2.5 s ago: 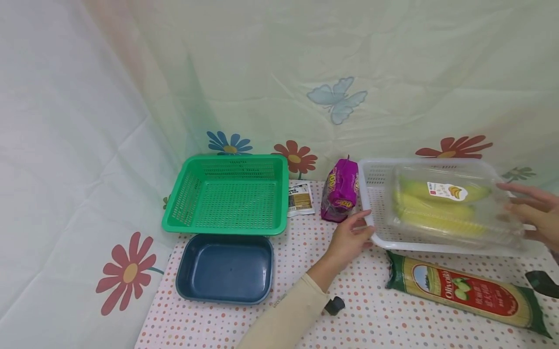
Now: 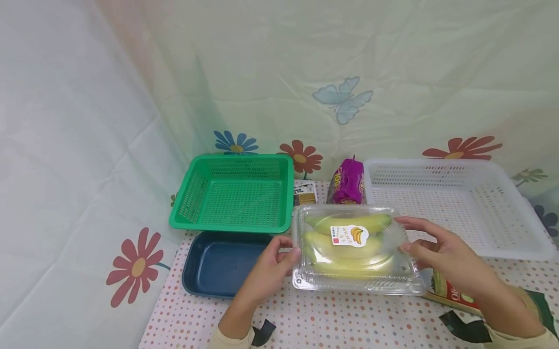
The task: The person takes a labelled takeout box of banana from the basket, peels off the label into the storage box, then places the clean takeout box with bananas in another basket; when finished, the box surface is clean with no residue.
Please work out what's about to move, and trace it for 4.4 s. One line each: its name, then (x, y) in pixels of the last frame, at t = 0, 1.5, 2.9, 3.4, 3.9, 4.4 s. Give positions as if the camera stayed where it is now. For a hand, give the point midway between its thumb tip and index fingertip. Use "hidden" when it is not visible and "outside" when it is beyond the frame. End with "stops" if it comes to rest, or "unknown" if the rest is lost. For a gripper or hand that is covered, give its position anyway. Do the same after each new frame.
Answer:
clear plastic takeout box of bananas: (355, 249) (335, 280) (337, 267) stops
white banana label sticker: (349, 236) (328, 270) (330, 258) stops
left hand: (310, 246) (300, 265) (303, 254) stops
right hand: (411, 230) (383, 262) (379, 251) (379, 251) (378, 253) (363, 244)

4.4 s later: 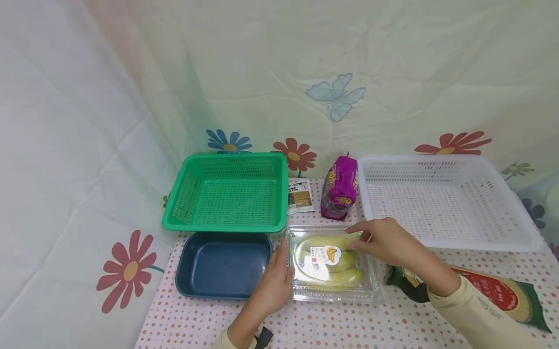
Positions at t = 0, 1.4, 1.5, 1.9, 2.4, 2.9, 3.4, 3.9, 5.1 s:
right hand: (359, 241) (328, 253) stops

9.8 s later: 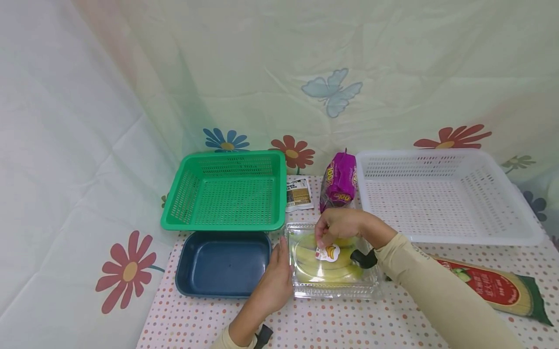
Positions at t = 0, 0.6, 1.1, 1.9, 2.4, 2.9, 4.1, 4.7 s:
white banana label sticker: (328, 253) (328, 253) (329, 252) (331, 250) (333, 249) (333, 244) (302, 230) (252, 236)
right hand: (333, 248) (334, 246) (335, 245) (341, 242) (344, 239) (345, 233) (314, 228) (264, 234)

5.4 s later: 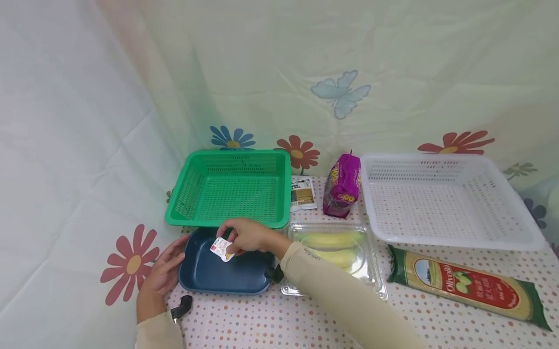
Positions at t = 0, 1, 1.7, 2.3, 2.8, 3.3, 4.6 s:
white banana label sticker: (223, 249) (211, 264) stops
right hand: (234, 246) (221, 257) (223, 261) (223, 261) (224, 261) (224, 264) (335, 230)

